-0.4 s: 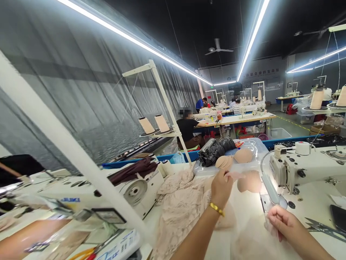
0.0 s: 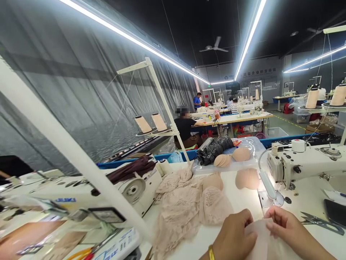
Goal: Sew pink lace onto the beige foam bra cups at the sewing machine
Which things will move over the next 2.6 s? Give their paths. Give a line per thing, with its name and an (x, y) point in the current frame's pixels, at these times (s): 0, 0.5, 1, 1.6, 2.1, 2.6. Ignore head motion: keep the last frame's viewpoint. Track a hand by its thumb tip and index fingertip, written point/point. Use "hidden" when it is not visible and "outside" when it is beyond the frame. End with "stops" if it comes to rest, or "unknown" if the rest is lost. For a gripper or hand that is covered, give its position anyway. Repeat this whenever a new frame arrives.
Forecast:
pink lace piece: (273, 246) (259, 207) (262, 206) (262, 206) (261, 204) (262, 202)
beige foam bra cup: (258, 237) (252, 199) (267, 204) (267, 203) stops
left hand: (253, 238)/(253, 228) (242, 208)/(245, 208) (266, 218)/(263, 219) (273, 223)/(269, 216) (274, 217)/(269, 213) (273, 209)/(270, 205)
right hand: (266, 218)/(265, 225) (275, 215)/(265, 213) (284, 213)/(276, 218) (287, 215)/(278, 218) (287, 211)/(280, 217) (287, 208)/(281, 214)

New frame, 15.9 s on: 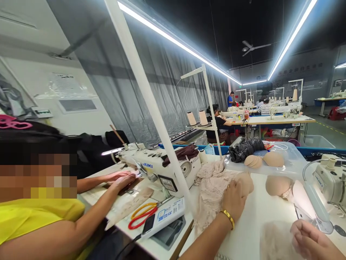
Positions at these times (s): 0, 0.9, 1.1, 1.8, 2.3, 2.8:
pink lace piece: hidden outside (300, 235) (290, 215) (291, 213) (291, 210)
beige foam bra cup: (243, 184) (279, 248) (292, 219) (302, 223) (301, 223) (302, 220)
left hand: (243, 196)/(243, 181) (293, 258)/(289, 216) (281, 218)/(280, 220) (299, 232)/(297, 234) (302, 230)/(297, 233) (311, 231)/(307, 232)

